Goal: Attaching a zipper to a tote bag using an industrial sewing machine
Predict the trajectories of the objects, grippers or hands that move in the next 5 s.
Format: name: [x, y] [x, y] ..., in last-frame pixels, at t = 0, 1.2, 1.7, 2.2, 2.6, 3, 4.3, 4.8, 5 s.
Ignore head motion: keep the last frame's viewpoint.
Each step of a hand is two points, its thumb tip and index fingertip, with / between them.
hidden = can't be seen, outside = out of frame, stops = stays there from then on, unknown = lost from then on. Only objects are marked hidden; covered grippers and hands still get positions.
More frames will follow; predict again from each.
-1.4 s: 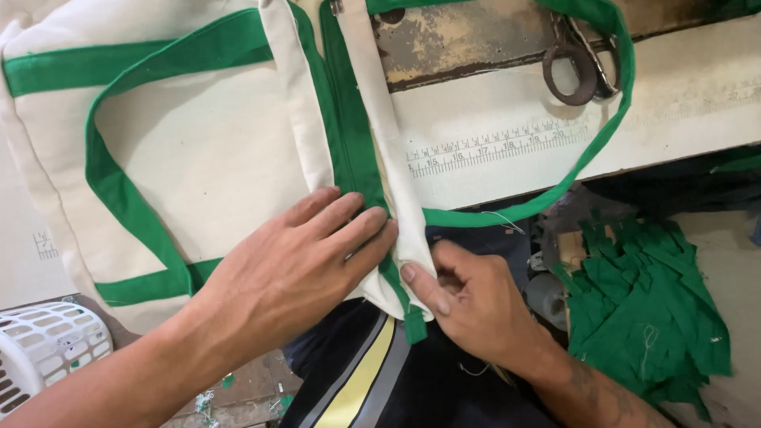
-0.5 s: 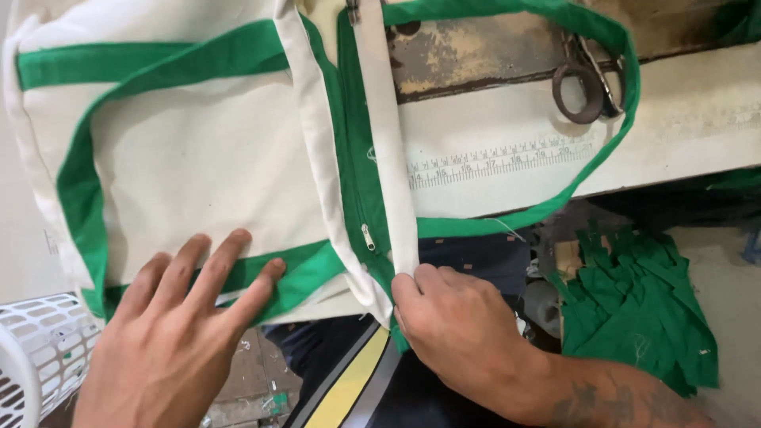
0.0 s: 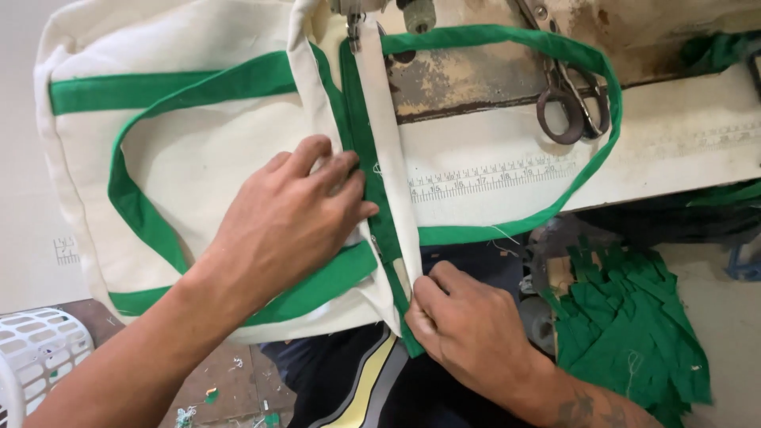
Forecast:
white tote bag with green handles and zipper: [244, 172] [238, 183] [235, 168] [231, 168] [226, 159] [228, 162] [215, 159] [208, 128] [200, 107]
left hand: [375, 218]/[353, 181] [364, 177]/[377, 119] [346, 160]/[356, 105] [343, 125]/[345, 63] [351, 183]/[358, 134] [344, 194]/[361, 145] [332, 178]/[366, 142] [318, 129]/[354, 94] [313, 112]/[350, 77]
right hand: [415, 302]/[431, 311] [390, 185]/[378, 112] [382, 198]/[374, 115] [375, 201]/[371, 104] [379, 199]/[368, 109] [386, 195]/[369, 117] [381, 196]/[361, 116] [377, 154]/[354, 75] [378, 147]/[356, 64]

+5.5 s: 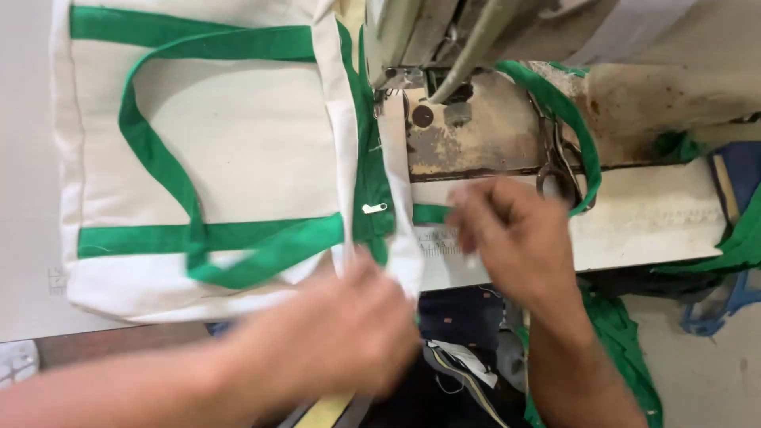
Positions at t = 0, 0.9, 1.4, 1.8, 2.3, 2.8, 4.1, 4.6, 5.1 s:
white tote bag with green handles and zipper: [238, 149] [258, 163] [256, 155] [248, 164] [296, 270] [288, 275] [285, 264] [259, 226] [266, 229]
left hand: [389, 323]/[384, 318] [343, 236]/[374, 194] [316, 122]/[323, 111] [258, 351]/[245, 250] outside [148, 326]/[144, 222] [380, 266]/[370, 211] [335, 275]/[330, 224] [353, 260]/[372, 232]
right hand: [452, 196]/[452, 203] [401, 361]/[384, 259] [394, 309]/[384, 280] [381, 316]/[390, 268] [395, 402]/[419, 314] outside outside [380, 330]/[386, 355] [397, 327]/[394, 320]

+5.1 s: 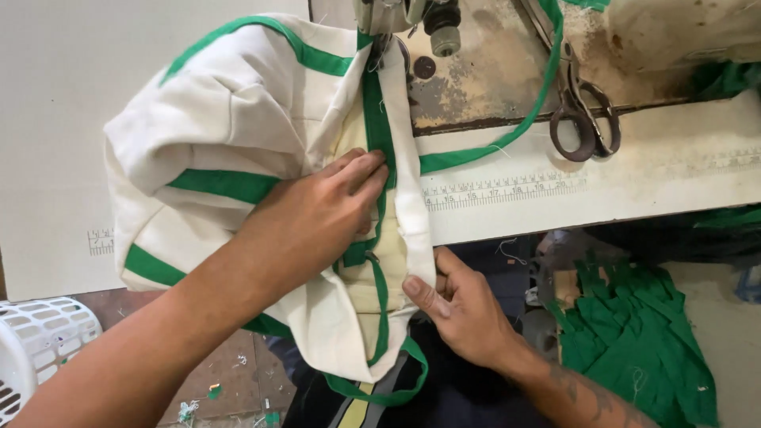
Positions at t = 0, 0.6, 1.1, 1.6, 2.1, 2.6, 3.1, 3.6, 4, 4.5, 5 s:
white tote bag with green handles and zipper: [274, 184] [271, 184] [267, 183] [267, 180] [257, 177] [260, 188] [262, 187] [266, 187] [256, 186] stops
left hand: [360, 213]/[376, 183] [350, 214]/[396, 182] [368, 216]/[393, 178] [375, 228]/[391, 182] [322, 226]/[379, 194] [366, 216]/[399, 174] [339, 214]/[386, 174] [372, 144]/[372, 126] [361, 190]/[387, 160] [342, 217]/[387, 177] [370, 222]/[384, 186]
right hand: [408, 280]/[407, 276] [425, 267]/[460, 301] [413, 214]/[445, 234] [406, 234]/[417, 234] [399, 238]/[395, 229] [399, 197]/[401, 148] [393, 216]/[388, 148] [392, 216]/[391, 144] [394, 217]/[395, 143] [420, 192]/[415, 130] [402, 219]/[400, 155]

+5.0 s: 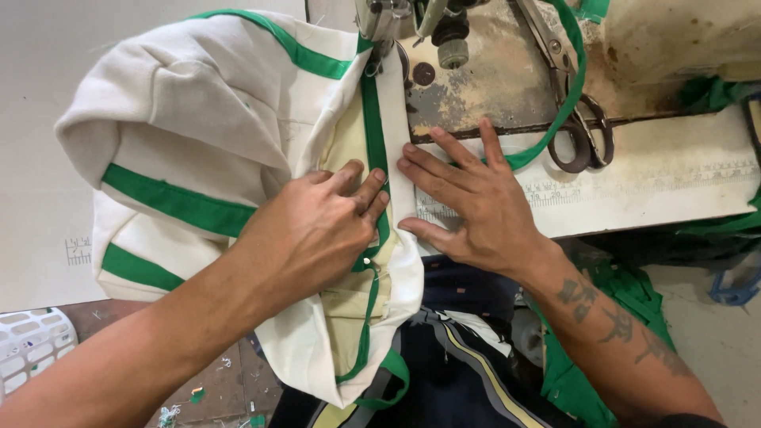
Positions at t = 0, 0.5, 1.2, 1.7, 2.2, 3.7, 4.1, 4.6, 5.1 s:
white tote bag with green handles and zipper: [250, 190] [245, 185] [249, 194] [245, 183] [237, 144] [252, 142] [251, 130] [234, 103] [231, 108]
left hand: [365, 227]/[380, 190] [350, 199]/[380, 168] [358, 233]/[396, 175] [356, 235]/[394, 179] [347, 195]/[388, 137] [369, 299]/[348, 327] [361, 312]/[324, 316] [376, 199]/[383, 148] [383, 230]/[394, 145]
right hand: [398, 224]/[397, 160] [396, 226]/[392, 171] [390, 232]/[388, 163] [392, 231]/[385, 163] [390, 187]/[381, 122] [412, 237]/[384, 211] [411, 177]/[433, 173] [404, 161]/[416, 171] [401, 180]/[415, 166]

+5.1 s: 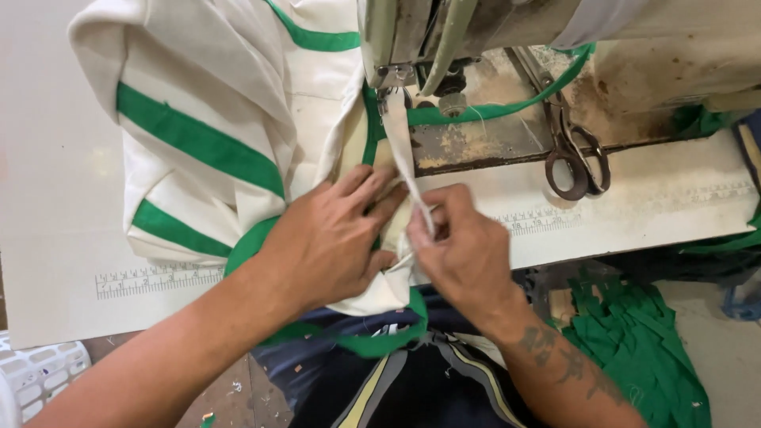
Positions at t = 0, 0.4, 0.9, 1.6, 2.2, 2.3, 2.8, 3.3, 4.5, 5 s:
white tote bag with green handles and zipper: [256, 155] [254, 151] [258, 153] [260, 158] [259, 157] [259, 161] [258, 152] [253, 154] [249, 114] [256, 153]
left hand: [396, 261]/[405, 182] [391, 266]/[399, 171] [398, 266]/[398, 190] [396, 210]/[398, 140] [383, 223]/[389, 174] [381, 227]/[388, 171] [380, 166]/[371, 137] [384, 184]/[375, 123] [365, 310]/[387, 219] [400, 293]/[384, 318]
right hand: [412, 214]/[425, 200] [414, 167]/[435, 176] [406, 217]/[408, 191] [407, 223]/[407, 213] [396, 214]/[398, 157] [395, 213]/[395, 157] [396, 217]/[394, 167] [397, 216]/[393, 167] [392, 169]/[384, 113] [396, 201]/[431, 182]

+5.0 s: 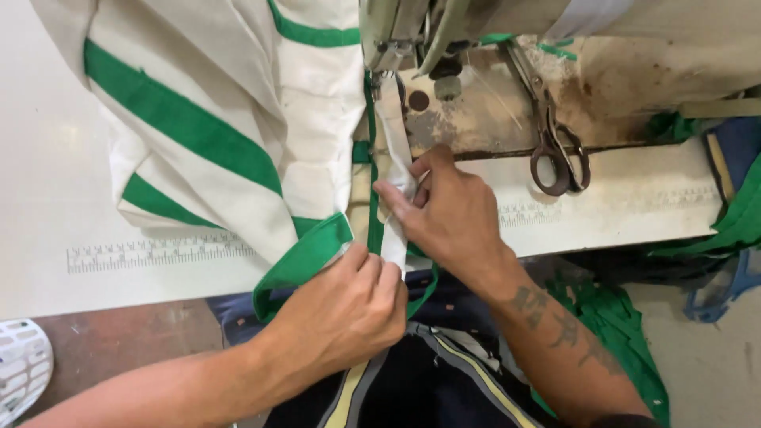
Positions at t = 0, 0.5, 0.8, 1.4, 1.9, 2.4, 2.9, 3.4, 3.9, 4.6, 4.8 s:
white tote bag with green handles and zipper: [244, 131] [226, 121] [227, 121] [228, 117] [227, 110] [222, 103] [223, 107] [225, 97] [221, 95] [226, 104] [221, 102]
left hand: [384, 280]/[367, 304] [372, 196]/[405, 178] [365, 196]/[356, 172] [397, 300]/[361, 259] [413, 204]/[403, 191] [379, 176]/[386, 121] [375, 174]/[379, 118] [373, 158]/[377, 104] [350, 121]/[353, 72] [369, 174]/[382, 137] [365, 175]/[384, 137]
right hand: [384, 189]/[419, 172] [389, 196]/[407, 192] [411, 217]/[382, 179] [399, 222]/[380, 170] [398, 208]/[383, 172] [402, 194]/[375, 177] [401, 194]/[373, 177] [395, 181]/[371, 161] [394, 180]/[372, 159] [395, 181]/[380, 170] [392, 177]/[381, 165]

